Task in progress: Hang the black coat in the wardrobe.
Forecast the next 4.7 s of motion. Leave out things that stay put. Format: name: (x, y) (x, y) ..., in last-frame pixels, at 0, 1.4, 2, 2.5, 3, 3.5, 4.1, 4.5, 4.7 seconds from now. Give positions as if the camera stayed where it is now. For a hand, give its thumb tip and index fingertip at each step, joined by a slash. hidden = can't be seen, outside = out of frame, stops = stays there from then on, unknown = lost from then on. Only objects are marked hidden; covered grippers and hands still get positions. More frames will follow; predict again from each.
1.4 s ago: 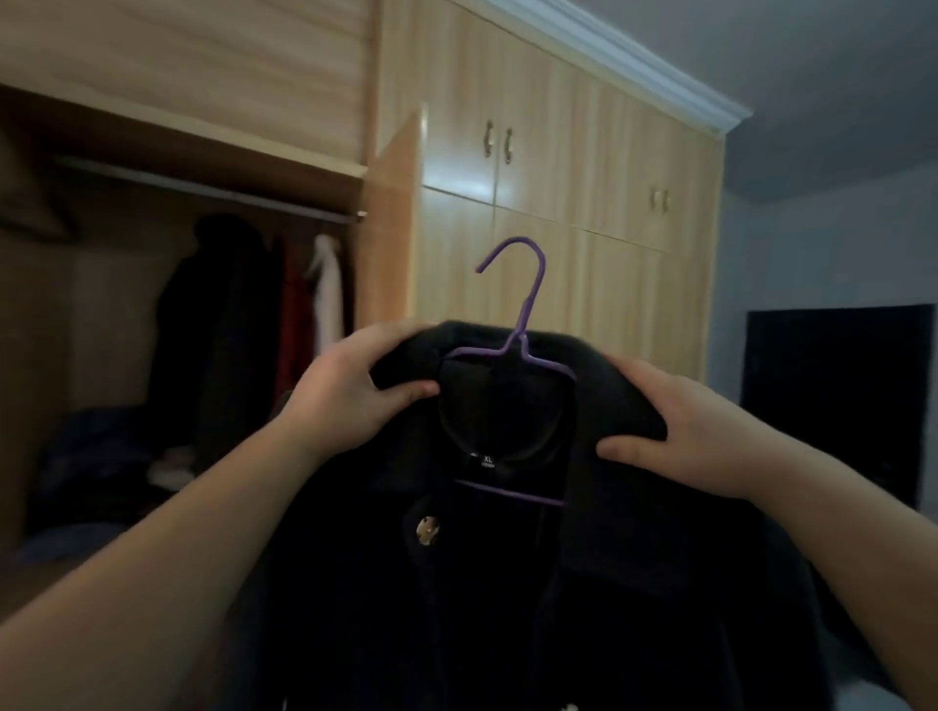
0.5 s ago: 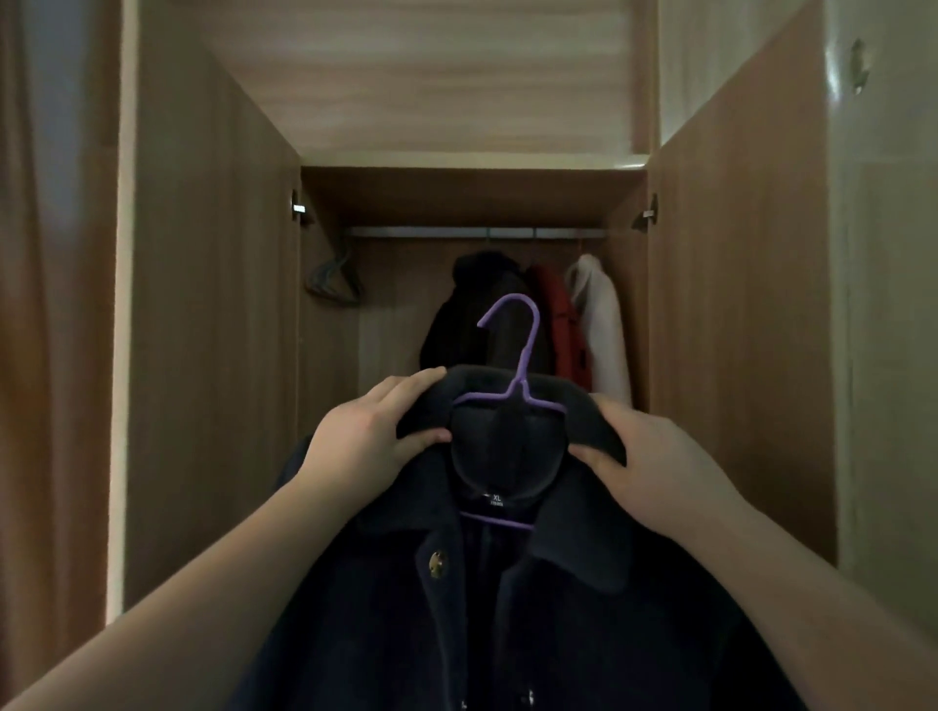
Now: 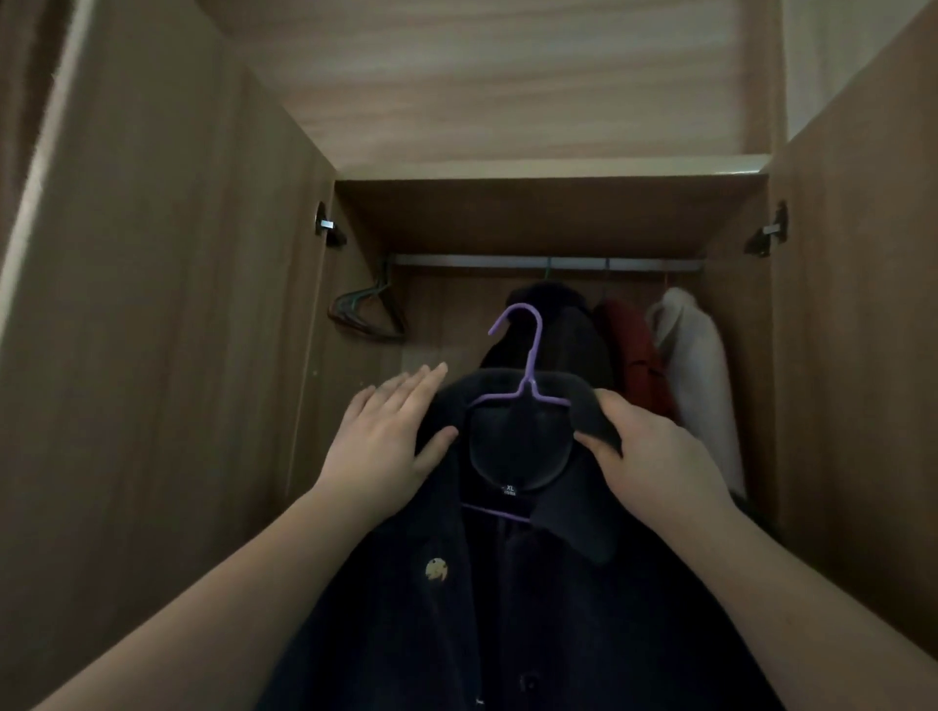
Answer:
black coat on a purple hanger: (506, 601) (479, 362) (486, 370) (454, 488) stops
left hand: (453, 425)/(438, 362) (443, 291)/(438, 261) (460, 316)/(458, 288) (461, 330)/(458, 301) (495, 389)/(488, 356) (506, 477)/(499, 433) (525, 543)/(514, 469) outside/(569, 646) outside
right hand: (574, 425)/(577, 397) (516, 288)/(521, 278) (506, 301)/(516, 289) (488, 311)/(502, 283) (522, 392)/(529, 362) (571, 521)/(576, 472) (625, 603)/(643, 526) outside unknown

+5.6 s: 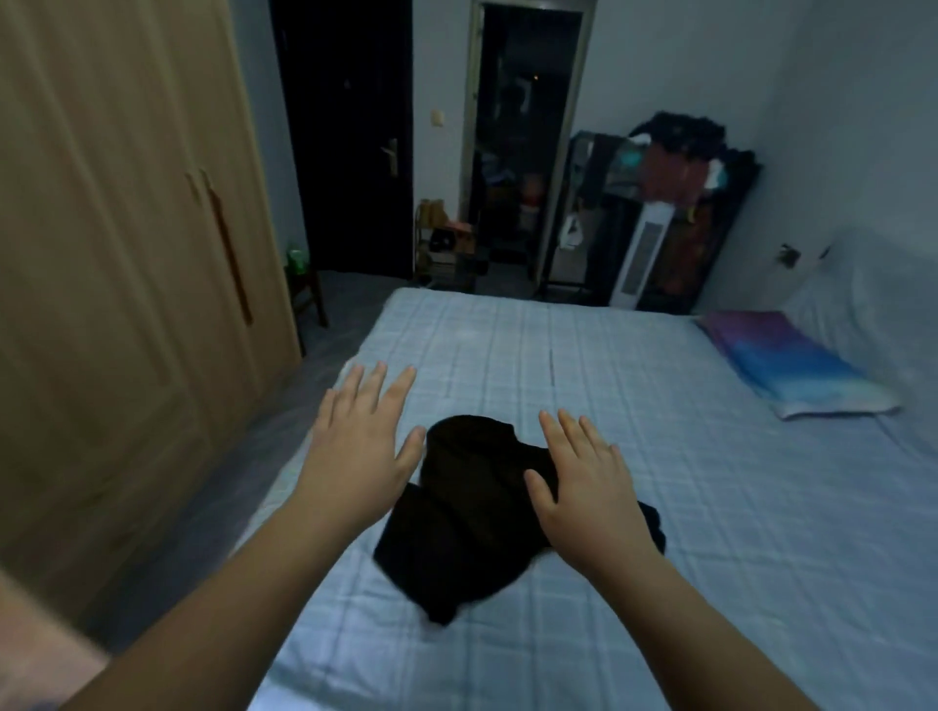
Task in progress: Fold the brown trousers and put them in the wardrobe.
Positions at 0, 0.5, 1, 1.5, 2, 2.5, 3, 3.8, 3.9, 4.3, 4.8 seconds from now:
brown trousers: (472, 513) (472, 513) (472, 513) (472, 513) (474, 509) (470, 520) (472, 518) (464, 501) (469, 502) (472, 496) (428, 494)
left hand: (423, 422)/(406, 366) (455, 443)/(438, 404) (406, 471)/(399, 438) (441, 553)/(428, 515) (434, 553)/(437, 526) (424, 582)/(431, 572) (451, 535)/(447, 502) (515, 474)/(493, 447) (500, 472)/(491, 452) (513, 462)/(520, 446) (416, 417)/(424, 401)
right hand: (530, 464)/(549, 406) (557, 467)/(571, 424) (482, 492)/(496, 461) (453, 561)/(467, 527) (468, 576)/(463, 549) (465, 622)/(461, 631) (502, 550)/(501, 544) (494, 518)/(489, 495) (497, 525)/(486, 499) (538, 468)/(532, 442) (492, 461)/(482, 446)

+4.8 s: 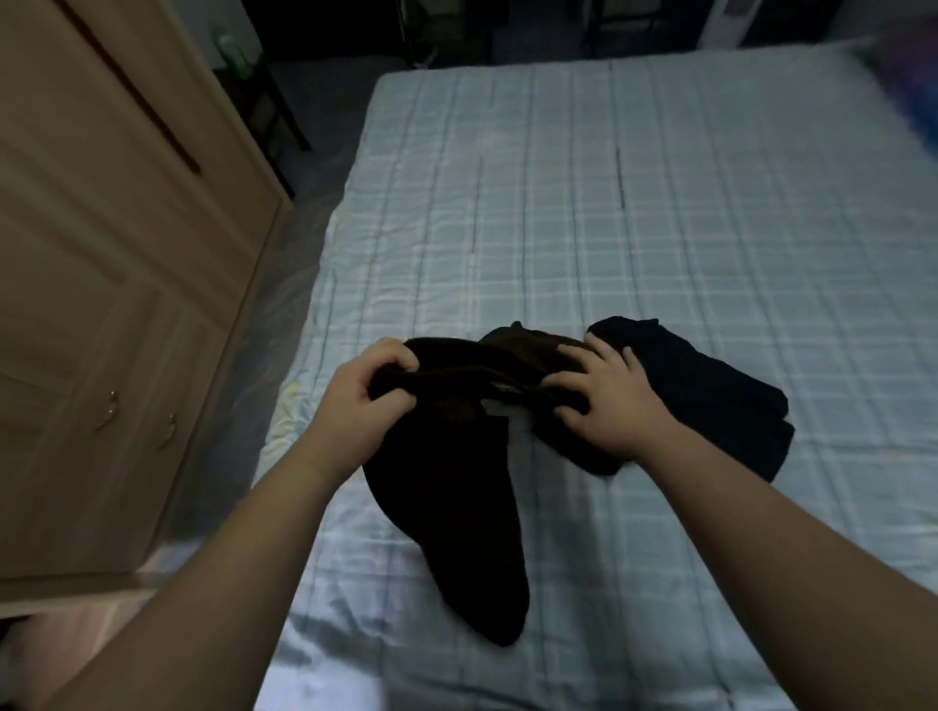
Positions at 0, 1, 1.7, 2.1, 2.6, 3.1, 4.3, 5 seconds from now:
brown trousers: (462, 447) (386, 351) hidden outside (463, 237) (476, 300) (383, 484) (384, 525)
left hand: (411, 400)/(419, 378) outside unknown
right hand: (556, 409)/(537, 381) outside unknown

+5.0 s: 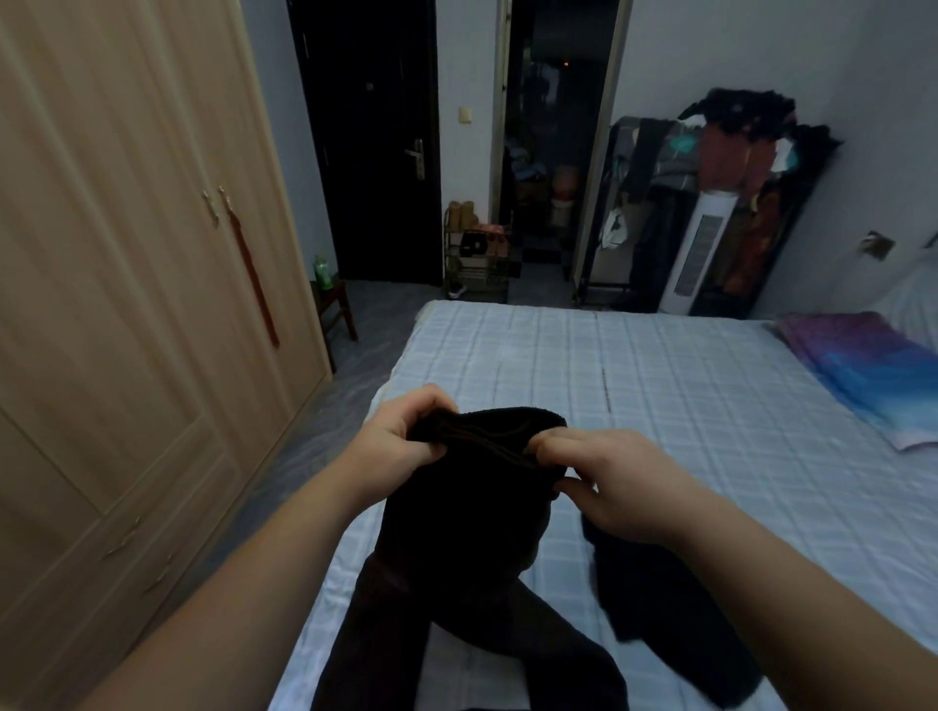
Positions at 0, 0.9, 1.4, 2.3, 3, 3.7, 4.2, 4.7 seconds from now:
brown trousers: (462, 564) (469, 562) (498, 575) (468, 510) outside (129, 539) (251, 461) (66, 434)
left hand: (442, 452)/(458, 427) (444, 437)/(460, 414) (500, 433)/(484, 389) (342, 129)/(327, 67) unknown
right hand: (558, 480)/(543, 471) (534, 472)/(533, 414) (566, 412)/(568, 399) (577, 125)/(567, 94) unknown

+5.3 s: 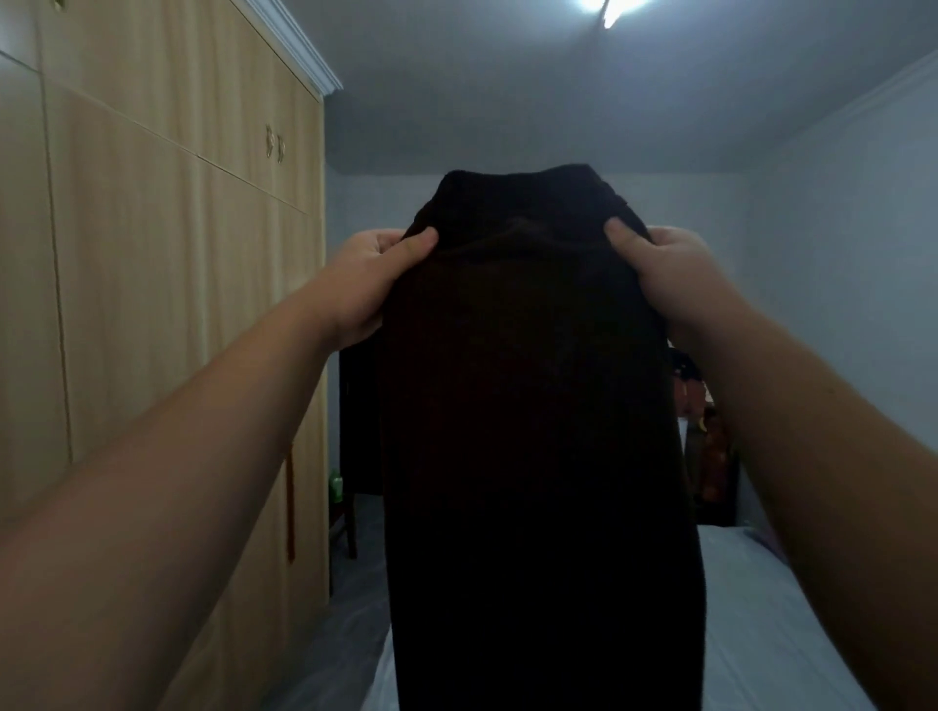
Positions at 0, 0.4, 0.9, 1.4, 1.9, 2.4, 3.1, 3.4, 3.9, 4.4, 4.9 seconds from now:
brown trousers: (535, 491) (535, 551) (517, 640) outside outside outside outside outside outside outside outside
left hand: (438, 235)/(450, 262) (464, 369)/(471, 389) (486, 496)/(484, 499) (474, 635)/(467, 622) outside outside outside outside outside outside outside
right hand: (606, 225)/(592, 250) (565, 364)/(564, 385) (544, 491)/(543, 498) (539, 651)/(536, 645) outside outside outside outside outside outside outside

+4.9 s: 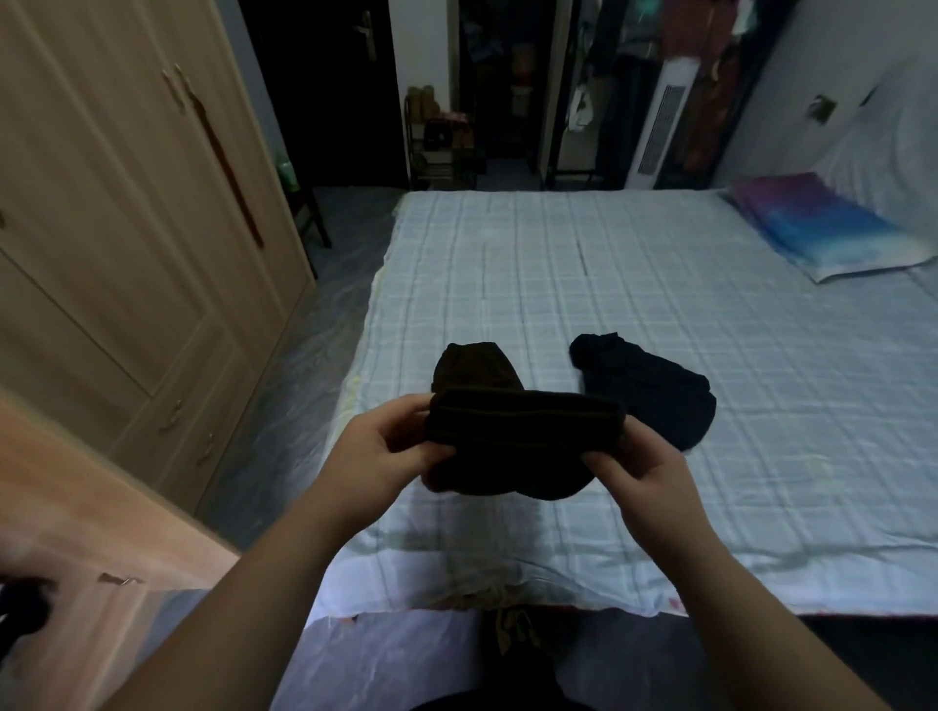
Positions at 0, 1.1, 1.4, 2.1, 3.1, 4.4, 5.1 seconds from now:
brown trousers: (506, 432) (480, 390) (478, 406) (480, 425) (480, 425) (480, 458) (484, 406)
left hand: (446, 450)/(456, 406) (450, 306)/(450, 310) (447, 339)/(444, 335) (469, 366)/(459, 349) (463, 467)/(458, 445) (428, 531)/(462, 489) (448, 378)/(448, 350)
right hand: (584, 455)/(576, 425) (506, 318)/(509, 314) (495, 335)/(496, 334) (476, 362)/(479, 348) (492, 463)/(494, 442) (539, 550)/(515, 500) (525, 378)/(515, 359)

